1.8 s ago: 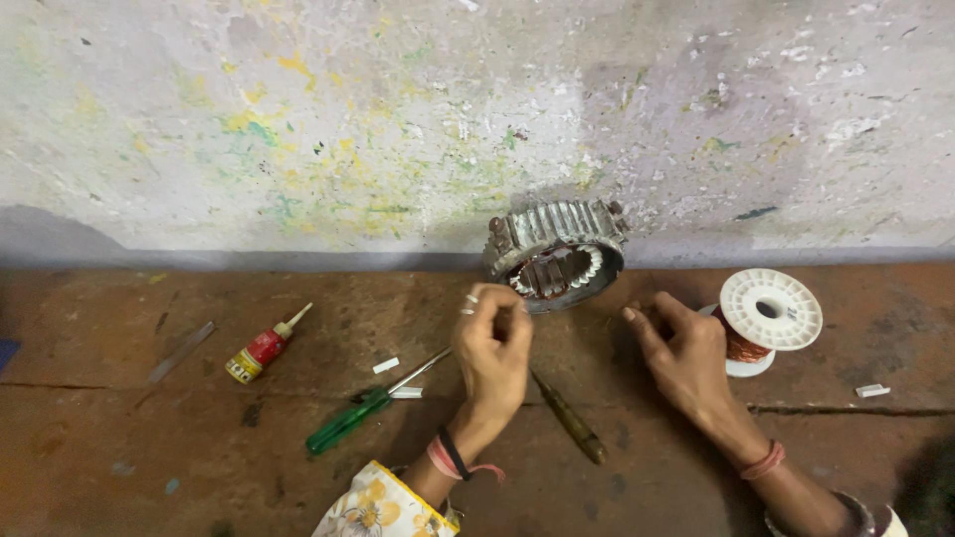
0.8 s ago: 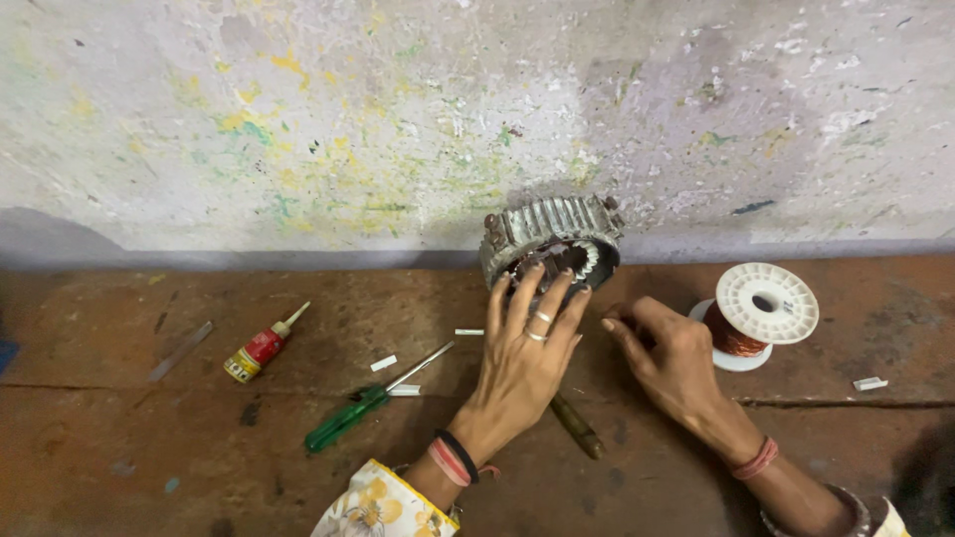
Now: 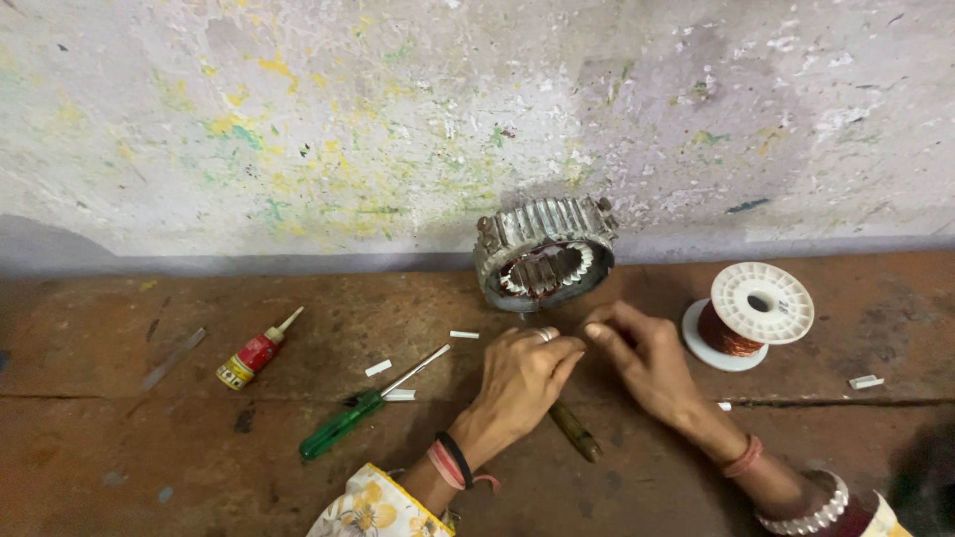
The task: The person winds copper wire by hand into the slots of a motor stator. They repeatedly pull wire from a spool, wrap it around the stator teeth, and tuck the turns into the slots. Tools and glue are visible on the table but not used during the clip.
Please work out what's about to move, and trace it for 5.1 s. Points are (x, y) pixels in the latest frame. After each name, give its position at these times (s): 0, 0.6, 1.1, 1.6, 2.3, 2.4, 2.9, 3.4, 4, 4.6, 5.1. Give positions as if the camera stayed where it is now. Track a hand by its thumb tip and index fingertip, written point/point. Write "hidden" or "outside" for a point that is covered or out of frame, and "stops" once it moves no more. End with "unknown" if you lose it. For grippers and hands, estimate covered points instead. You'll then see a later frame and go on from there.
thin copper wire strand: (586, 334) (587, 327) (594, 322) (598, 324) (578, 335) (579, 336) (571, 323) (592, 316) (580, 322) (598, 319) (581, 320)
left hand: (575, 353)/(577, 346) (577, 342)/(578, 329) (569, 342)/(574, 334) (563, 337)/(573, 334) (569, 339)/(576, 336) (571, 342)/(576, 339) (541, 314)/(544, 314) (552, 327)/(550, 321) (555, 325)/(572, 327) (566, 338)/(563, 334) (540, 337)/(545, 340)
right hand: (593, 331)/(593, 326) (596, 328)/(596, 322) (615, 322)/(607, 309) (647, 312)/(644, 311) (585, 342)/(583, 329) (587, 341)/(585, 330) (625, 353)/(618, 358) (668, 335)/(662, 305) (601, 333)/(598, 319) (633, 303)/(634, 304) (626, 310)/(622, 316)

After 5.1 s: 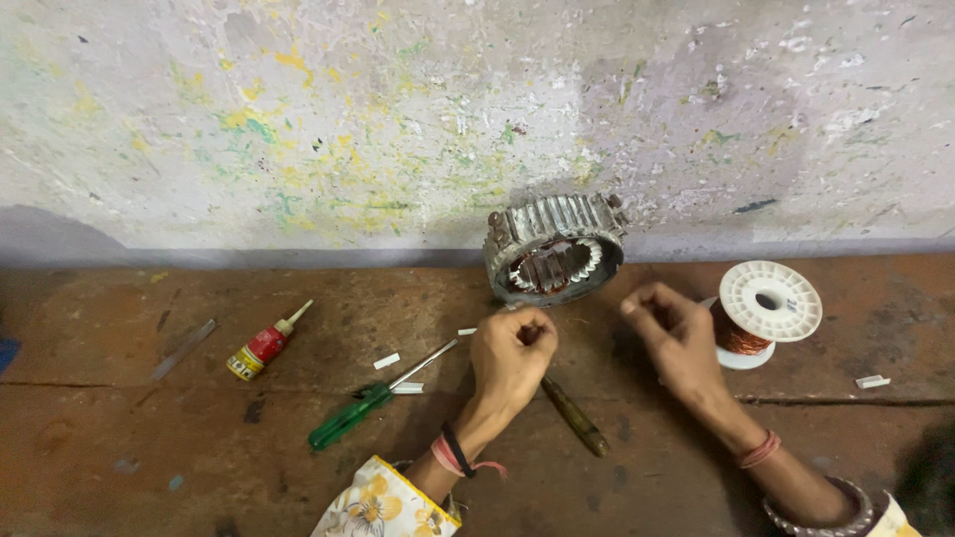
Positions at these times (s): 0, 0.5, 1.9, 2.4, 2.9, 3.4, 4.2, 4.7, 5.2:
thin copper wire strand: (588, 316) (572, 329) (613, 326) (598, 322) (638, 315) (619, 314) (634, 317) (639, 311) (605, 328)
pointed tool with dark olive handle: (571, 413) (571, 413) (571, 413) (571, 413) (583, 413) (577, 432) stops
left hand: (548, 332)/(552, 335) (510, 331)/(518, 335) (596, 373)/(579, 329) (557, 338)/(548, 327) (602, 454)/(595, 432) (501, 352)/(497, 348) (600, 371)/(587, 353) (581, 371)/(583, 356) (578, 353)/(571, 351)
right hand: (633, 307)/(629, 313) (621, 340)/(620, 315) (629, 327)/(634, 329) (641, 327)/(649, 327) (646, 312)/(647, 308) (665, 306)/(677, 311) (649, 311)/(651, 311) (658, 304)/(658, 301) (633, 317)/(630, 305)

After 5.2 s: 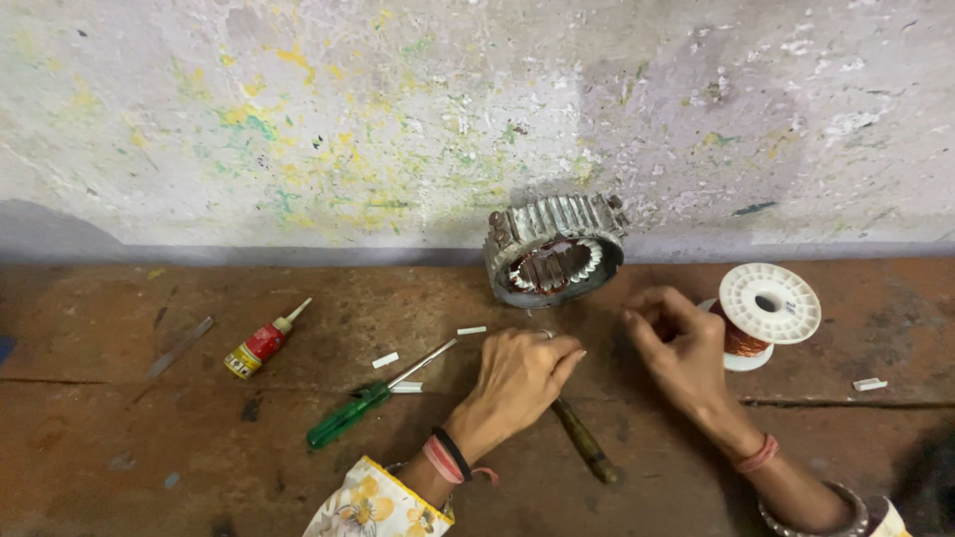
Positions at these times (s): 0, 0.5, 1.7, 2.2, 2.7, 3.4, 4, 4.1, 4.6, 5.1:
thin copper wire strand: (606, 328) (600, 324) (582, 344) (578, 336) (584, 338) (573, 328) (594, 331) (587, 332) (578, 321) (588, 322)
left hand: (578, 353)/(572, 351) (583, 341)/(586, 330) (567, 341)/(565, 322) (565, 335)/(568, 324) (570, 342)/(572, 329) (554, 318)/(558, 320) (575, 340)/(568, 332) (573, 336)/(566, 329) (552, 312)/(556, 317) (561, 329)/(572, 320)
right hand: (633, 317)/(631, 305) (615, 323)/(611, 313) (601, 345)/(596, 314) (595, 348)/(589, 335) (601, 346)/(597, 333) (597, 350)/(606, 329) (610, 332)/(606, 321) (602, 343)/(594, 327) (605, 336)/(602, 324) (607, 329)/(607, 318)

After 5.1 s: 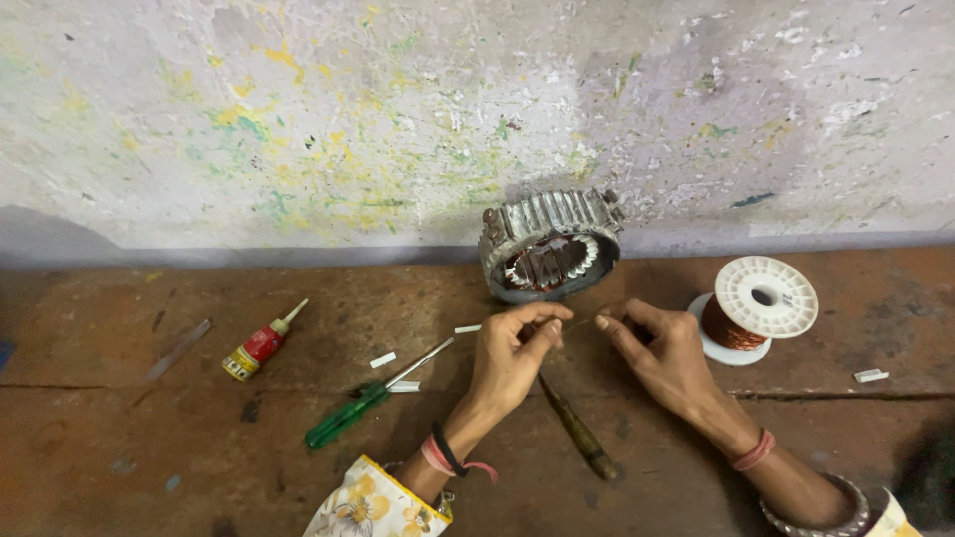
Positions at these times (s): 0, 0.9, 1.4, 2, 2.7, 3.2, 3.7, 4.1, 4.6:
thin copper wire strand: (585, 318) (587, 324) (573, 335) (583, 323) (578, 323) (579, 330) stops
left hand: (558, 325)/(569, 317) (557, 323)/(547, 305) (564, 332)/(559, 306) (563, 331)/(566, 324) (563, 328)/(565, 325) (566, 332)/(570, 324) (570, 336)/(570, 327) (566, 336)/(563, 311) (563, 336)/(567, 322)
right hand: (604, 325)/(604, 314) (627, 316)/(625, 315) (582, 344)/(579, 327) (610, 325)/(608, 329) (605, 329)/(611, 306) (596, 336)/(587, 321) (597, 340)/(588, 324) (597, 335)/(589, 316) (592, 341)/(586, 324)

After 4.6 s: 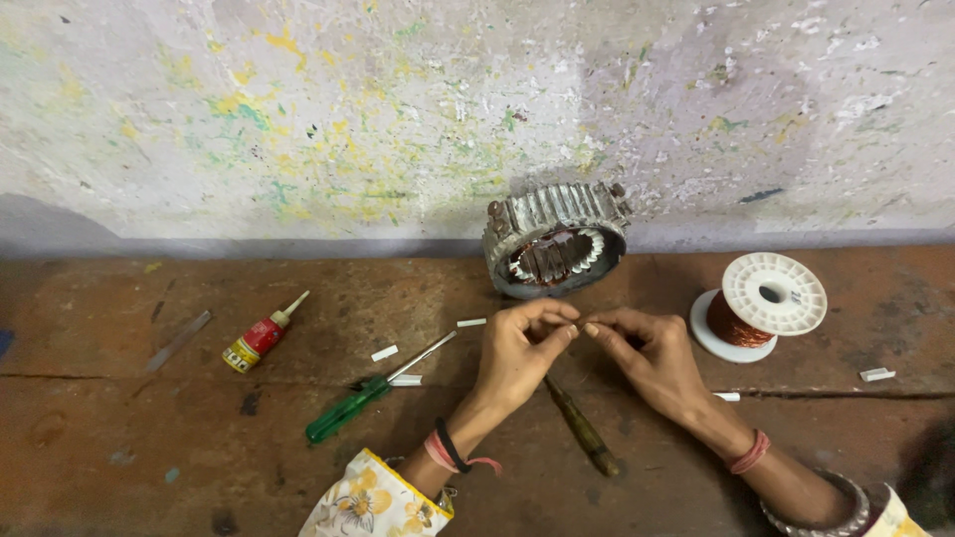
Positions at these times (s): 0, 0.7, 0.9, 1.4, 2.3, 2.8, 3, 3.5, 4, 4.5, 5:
thin copper wire strand: (582, 327) (587, 332) (592, 336) (593, 330) (564, 359) (587, 333) (586, 336) (581, 329) (580, 322) stops
left hand: (568, 331)/(572, 318) (586, 342)/(576, 318) (585, 338)/(575, 326) (576, 334)/(564, 332) (561, 338)/(556, 339) (568, 337)/(560, 334) (557, 336)/(557, 337) (561, 319)/(562, 322) (564, 321)/(570, 323) (561, 328)/(560, 325) (553, 325)/(550, 323)
right hand: (596, 337)/(590, 320) (596, 334)/(603, 318) (599, 337)/(605, 325) (614, 342)/(609, 311) (570, 367)/(572, 351) (606, 335)/(608, 339) (610, 331)/(612, 341) (602, 340)/(607, 344) (598, 332)/(594, 314) (613, 316)/(610, 313) (613, 317)/(607, 296)

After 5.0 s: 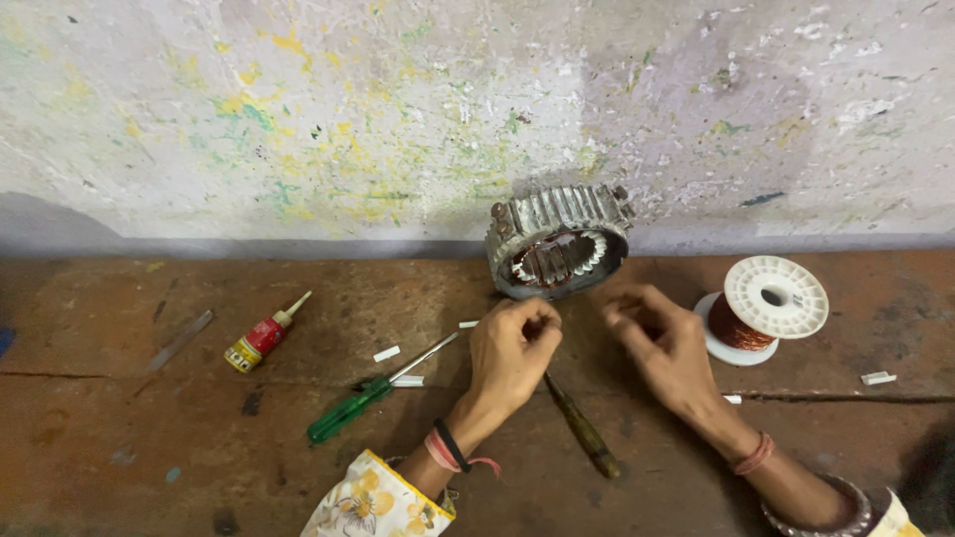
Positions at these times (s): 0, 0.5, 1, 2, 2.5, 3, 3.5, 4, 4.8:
left hand: (555, 326)/(552, 324) (549, 314)/(548, 303) (565, 313)/(562, 316) (568, 322)/(562, 309) (565, 317)/(561, 312) (561, 317)/(561, 307) (604, 361)/(577, 327) (587, 335)/(574, 314) (530, 334)/(514, 332)
right hand: (615, 319)/(609, 297) (605, 326)/(605, 317) (600, 332)/(598, 322) (616, 313)/(618, 312) (622, 308)/(625, 286) (616, 311)/(625, 320) (607, 324)/(605, 319) (609, 322)/(609, 322) (641, 294)/(638, 297)

